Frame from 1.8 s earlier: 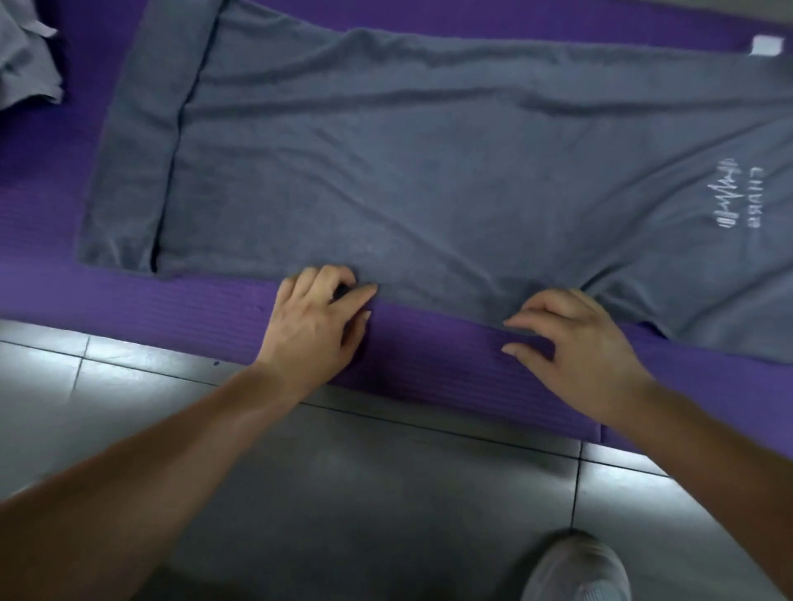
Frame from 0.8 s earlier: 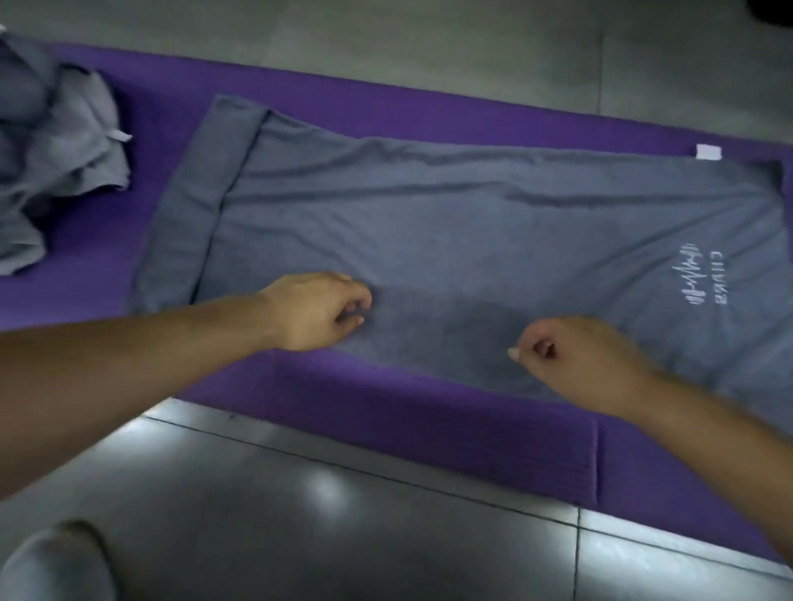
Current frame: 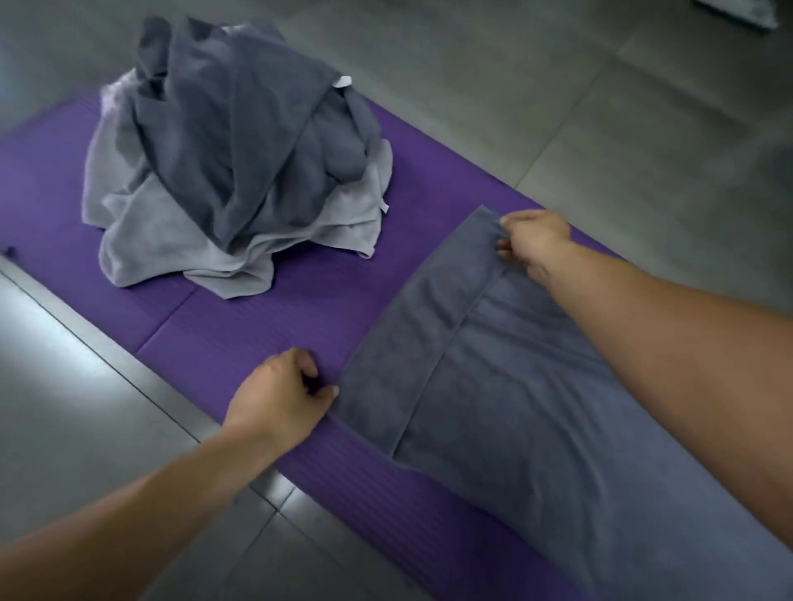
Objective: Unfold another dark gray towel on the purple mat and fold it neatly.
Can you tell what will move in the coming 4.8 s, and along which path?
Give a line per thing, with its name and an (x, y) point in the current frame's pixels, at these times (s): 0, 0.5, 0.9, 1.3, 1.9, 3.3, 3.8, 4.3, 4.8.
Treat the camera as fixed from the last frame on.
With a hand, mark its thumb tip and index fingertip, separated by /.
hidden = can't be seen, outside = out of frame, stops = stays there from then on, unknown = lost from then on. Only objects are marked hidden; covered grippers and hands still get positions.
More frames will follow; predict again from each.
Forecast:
dark gray towel with white logo: (595, 459) (567, 425) (561, 411) (618, 455) outside outside outside outside (756, 540)
left hand: (333, 386)/(314, 382) (345, 384)/(332, 386) (306, 359)/(302, 360) (343, 395)/(337, 396) outside outside (609, 589)/(589, 600) (581, 594)/outside (520, 544)/(530, 551)
right hand: (499, 223)/(501, 223) (476, 213)/(483, 215) (493, 164)/(496, 172) (567, 147)/(572, 138) outside (780, 476)/(771, 465) (699, 359)/(696, 352) (726, 335)/(725, 340) (687, 292)/(661, 306)

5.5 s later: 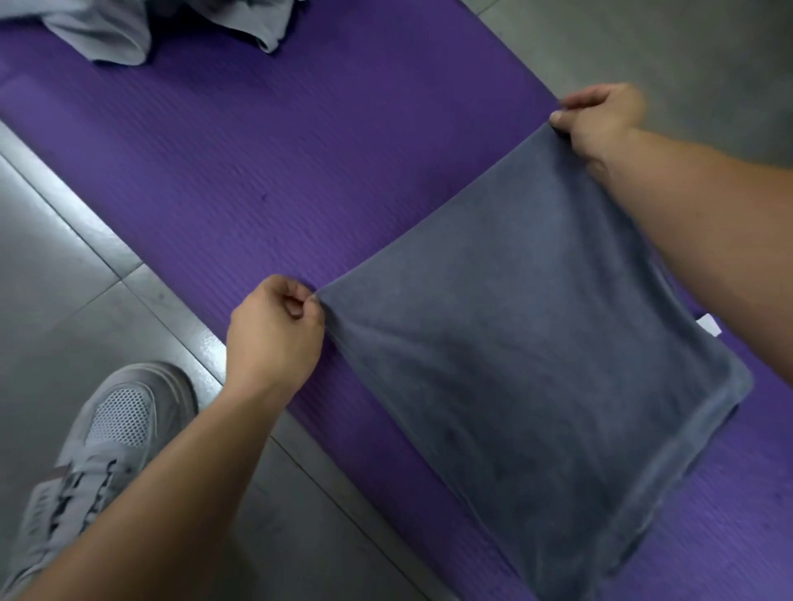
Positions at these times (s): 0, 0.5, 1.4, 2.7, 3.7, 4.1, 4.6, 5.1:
dark gray towel with white logo: (539, 347) (506, 325) (573, 360) (510, 363) (539, 341) (571, 366) (584, 390) (575, 387)
left hand: (306, 296)/(313, 304) (519, 468)/(521, 471) (594, 591)/(586, 596) (336, 291)/(320, 278) (386, 298)/(381, 304) (580, 523)/(556, 505) (572, 583)/(547, 571) (525, 453)/(496, 371)
right hand: (544, 114)/(557, 107) (653, 242)/(650, 231) (754, 368)/(759, 372) (532, 170)/(522, 155) (588, 151)/(594, 158) (695, 278)/(702, 265) (719, 332)/(714, 316) (639, 362)/(666, 324)

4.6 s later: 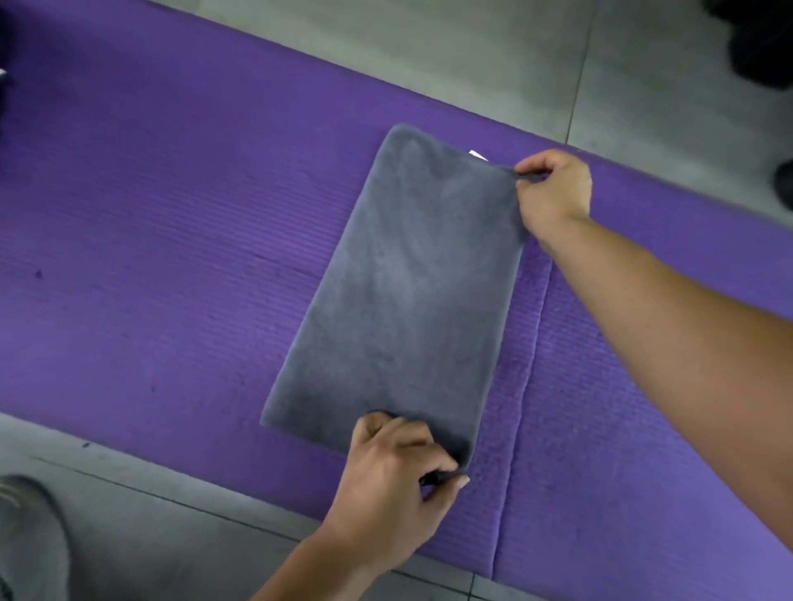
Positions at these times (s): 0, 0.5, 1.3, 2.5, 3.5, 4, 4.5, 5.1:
dark gray towel with white logo: (409, 297) (415, 299) (401, 307) (313, 247) (344, 244) (354, 251) (360, 267) (367, 269)
left hand: (467, 475)/(447, 476) (391, 381)/(342, 322) (368, 382)/(325, 331) (233, 329)/(227, 330) (345, 349)/(305, 302) (345, 356)/(300, 309) (332, 255)/(314, 232) (366, 223)/(360, 221)
right hand: (530, 185)/(513, 173) (471, 247)/(486, 202) (374, 167)/(382, 135) (367, 90)/(381, 107) (322, 261)/(317, 215) (365, 145)/(384, 109) (391, 254)/(419, 227) (402, 246)/(414, 242)

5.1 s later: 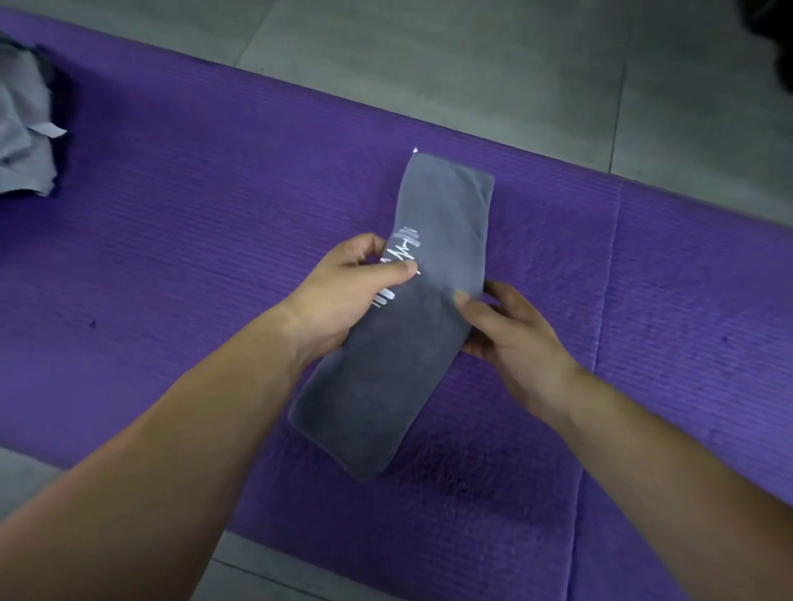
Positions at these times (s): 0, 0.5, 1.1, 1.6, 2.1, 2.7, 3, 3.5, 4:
dark gray towel with white logo: (415, 316) (502, 263) (476, 344) (473, 251) (463, 247) (464, 359) (456, 362) (455, 363) (462, 362)
left hand: (415, 271)/(409, 269) (479, 195)/(479, 188) (486, 230)/(422, 181) (458, 237)/(438, 243) (431, 229)/(417, 244) (438, 350)/(407, 326) (454, 371)/(418, 305) (453, 290)/(416, 266) (473, 292)/(453, 269)
right hand: (453, 293)/(460, 284) (573, 251)/(578, 192) (541, 297)/(553, 241) (488, 237)/(526, 207) (462, 260)/(512, 202) (486, 356)/(509, 291) (458, 323)/(451, 273) (505, 293)/(525, 255) (519, 303)/(521, 288)

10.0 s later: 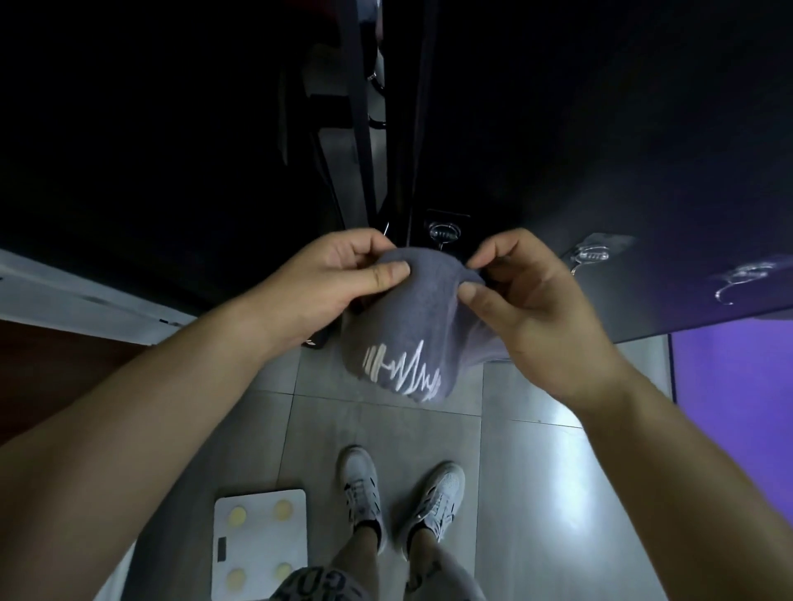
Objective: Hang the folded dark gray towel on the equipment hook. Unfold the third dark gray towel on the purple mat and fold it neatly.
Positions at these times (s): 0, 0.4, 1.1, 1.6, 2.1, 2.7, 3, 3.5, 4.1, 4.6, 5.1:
dark gray towel with white logo: (415, 322) (423, 302) (425, 299) (436, 303) (437, 306) (430, 307) (426, 308) (426, 308) hidden hidden hidden
left hand: (407, 270)/(406, 276) (422, 250)/(409, 248) (415, 248)/(392, 240) (414, 297)/(421, 242) (412, 298)/(408, 258) (374, 318)/(406, 316) (386, 394)/(377, 397) (675, 526)/(652, 480) outside outside outside
right hand: (463, 290)/(469, 273) (477, 268)/(455, 258) (452, 291)/(449, 251) (465, 276)/(446, 243) (480, 297)/(468, 262) (491, 336)/(488, 300) (521, 405)/(519, 369) outside outside outside outside

